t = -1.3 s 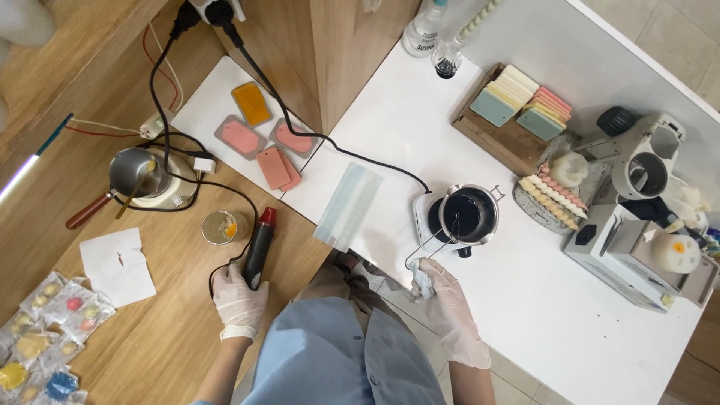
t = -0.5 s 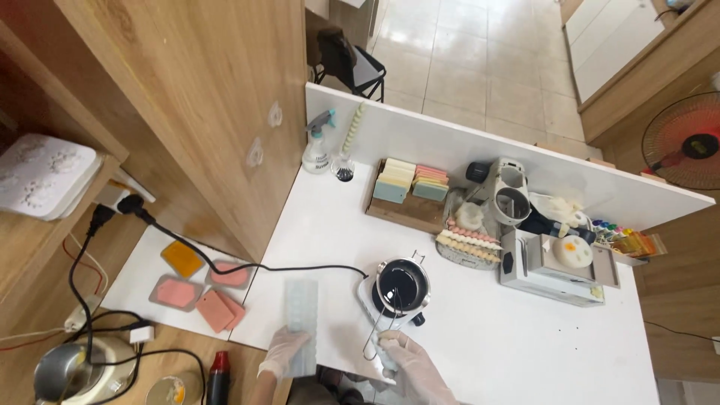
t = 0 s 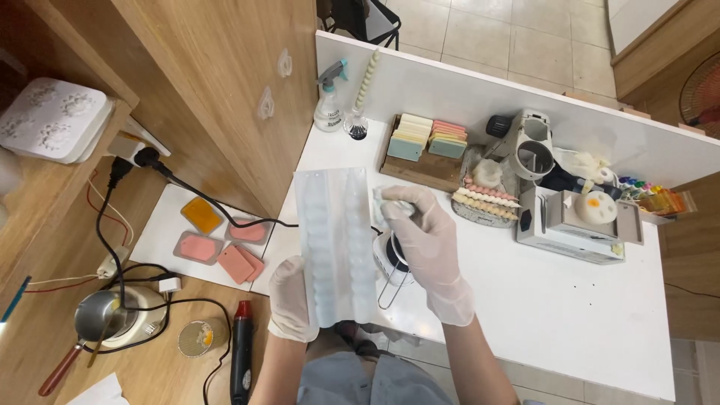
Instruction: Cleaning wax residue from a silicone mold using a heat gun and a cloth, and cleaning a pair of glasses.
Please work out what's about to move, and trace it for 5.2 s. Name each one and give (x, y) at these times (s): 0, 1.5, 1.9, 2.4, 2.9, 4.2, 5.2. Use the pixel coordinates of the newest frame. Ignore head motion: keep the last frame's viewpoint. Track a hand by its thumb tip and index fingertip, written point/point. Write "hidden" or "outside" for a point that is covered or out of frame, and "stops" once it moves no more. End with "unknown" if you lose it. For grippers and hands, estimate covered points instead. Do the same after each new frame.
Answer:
pale blue silicone mold: (336, 247) (351, 267) (344, 273) (345, 250) (359, 261) (357, 257) (358, 250)
small light blue cloth: (391, 208) (397, 212) (393, 236) (379, 232) (416, 191) (449, 176) (375, 266)
left hand: (303, 265)/(328, 232) (359, 290)/(368, 243) (328, 292)/(352, 213) (314, 242)/(347, 186) (324, 270)/(366, 198) (367, 246)/(382, 213) (347, 213)/(374, 204)
right hand: (388, 213)/(387, 198) (380, 214)/(390, 198) (383, 232)/(381, 212) (373, 258)/(373, 234) (402, 192)/(400, 170) (432, 162)/(432, 155) (373, 271)/(375, 252)

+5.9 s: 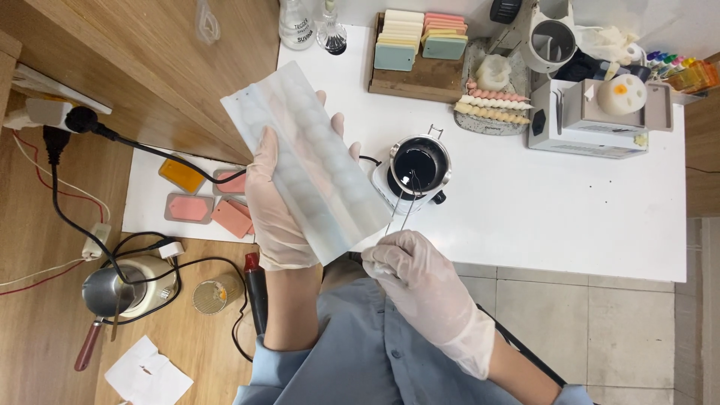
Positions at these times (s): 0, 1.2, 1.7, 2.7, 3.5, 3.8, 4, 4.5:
pale blue silicone mold: (307, 161) (352, 170) (390, 135) (509, 78) (550, 131) (510, 130) (445, 144) (299, 245)
small light blue cloth: (382, 268) hidden (483, 211) (536, 212) (583, 234) (551, 235) (519, 229) (502, 201)
left hand: (266, 130)/(299, 96) (347, 148)/(342, 96) (403, 119)/(408, 76) (445, 20)/(541, 1) (573, 138)/(521, 96) (524, 176)/(491, 122) (443, 177)/(418, 133) (290, 244)/(290, 232)
right hand: (372, 271)/(370, 251) (403, 248)/(404, 240) (468, 204)/(466, 187) (526, 182)/(510, 184) (576, 192)/(554, 203) (542, 196)/(524, 210) (513, 194)/(488, 199) (503, 167)/(484, 167)

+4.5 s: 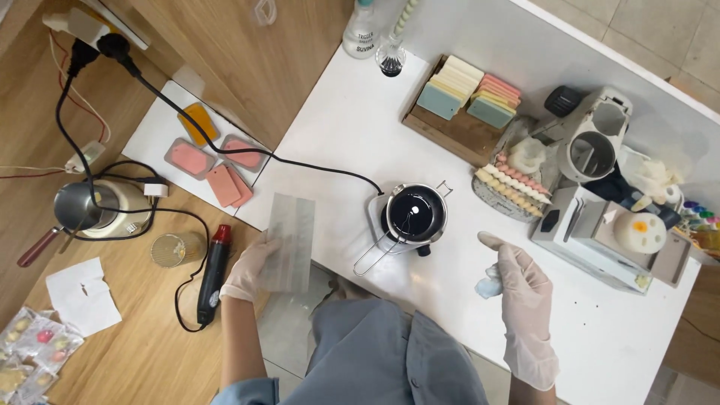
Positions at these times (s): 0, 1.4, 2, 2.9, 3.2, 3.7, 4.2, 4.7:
pale blue silicone mold: (288, 243) (283, 204) (283, 204) (283, 204) (283, 204) (283, 204) (275, 199) (283, 209)
small light blue cloth: (491, 282) (464, 260) hidden hidden hidden hidden hidden (470, 292)
steel melting pot with wire handle: (415, 214) (415, 214) (421, 204) (423, 202) (421, 213) stops
left hand: (280, 239)/(285, 227) (354, 216)/(352, 212) (371, 216)/(366, 214) (381, 209)/(378, 207) (378, 208)/(375, 212) (375, 240)/(387, 241) (292, 219)/(272, 207) (282, 222)/(273, 215)
right hand: (504, 251)/(486, 243) (473, 249)/(463, 241) (422, 225)/(423, 218) (434, 221)/(426, 234) (448, 220)/(437, 231) (460, 256)/(446, 261) (456, 258)/(442, 264) (470, 278)/(473, 270)

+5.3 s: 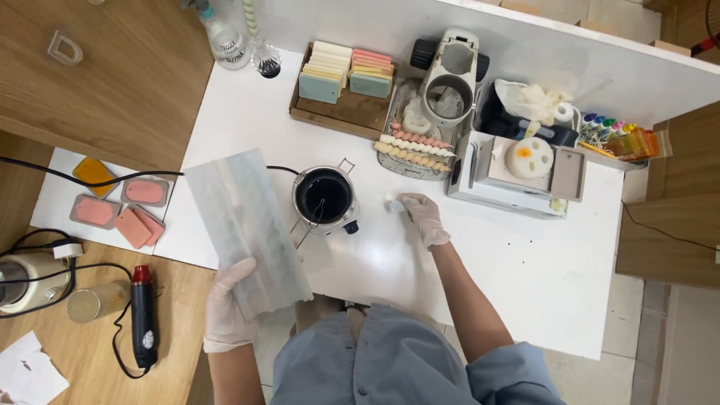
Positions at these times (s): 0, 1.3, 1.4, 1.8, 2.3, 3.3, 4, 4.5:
pale blue silicone mold: (248, 233) (383, 239) (401, 230) (472, 229) (533, 281) (524, 314) (553, 357) (526, 335)
left hand: (255, 266)/(262, 228) (345, 218)/(377, 213) (367, 212)/(401, 215) (452, 240)/(464, 188) (503, 306)/(514, 260) (505, 313)/(518, 262) (550, 368)/(550, 334) (520, 339)/(526, 315)
right hand: (403, 196)/(401, 197) (442, 188)/(416, 181) (465, 190)/(423, 176) (475, 222)/(494, 185) (568, 284)/(615, 251) (528, 311)/(566, 295) (537, 343)/(570, 325) (510, 315)/(547, 308)

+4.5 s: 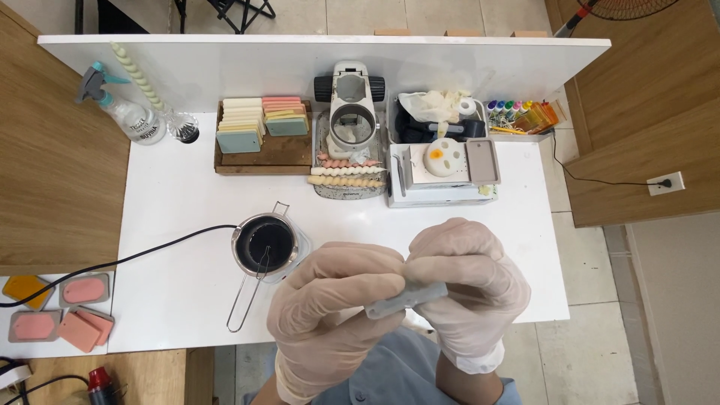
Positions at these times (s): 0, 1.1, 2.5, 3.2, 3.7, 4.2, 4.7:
pale blue silicone mold: (405, 301) (345, 226) (344, 190) (342, 182) (348, 181) (350, 188) (354, 185)
left hand: (410, 308)/(395, 283) (336, 208)/(324, 173) (328, 175)/(346, 148) (347, 180)/(357, 155) (349, 171)/(369, 157) (355, 173)/(375, 160) (361, 172)/(347, 136)
right hand: (396, 289)/(419, 271) (357, 225)/(366, 207) (364, 203)/(367, 184) (367, 204)/(369, 187) (368, 212)/(375, 169) (372, 211)/(376, 169) (381, 204)/(394, 157)

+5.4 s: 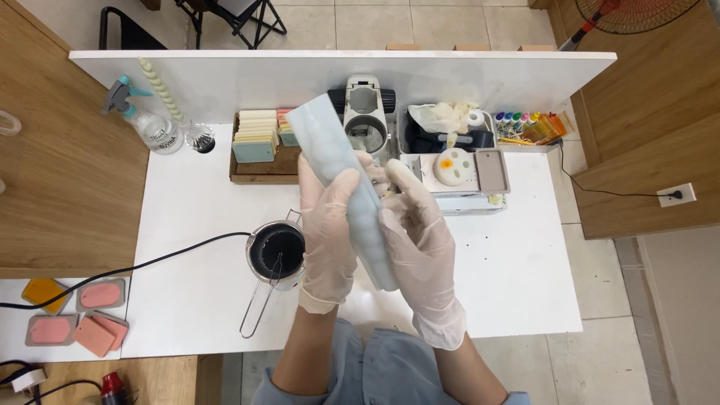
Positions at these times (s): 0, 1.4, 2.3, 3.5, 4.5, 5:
pale blue silicone mold: (347, 191) (346, 179) (325, 171) (326, 164) (389, 243) (383, 280)
left hand: (356, 178)/(346, 144) (361, 196)/(364, 174) (346, 184)/(342, 166) (344, 183)/(354, 166) (365, 316)/(371, 323) (388, 302)/(382, 250)
right hand: (377, 218)/(389, 170) (379, 219)/(380, 198) (375, 227)/(374, 207) (376, 247)/(385, 212) (387, 253)/(392, 209) (393, 299)/(415, 257)

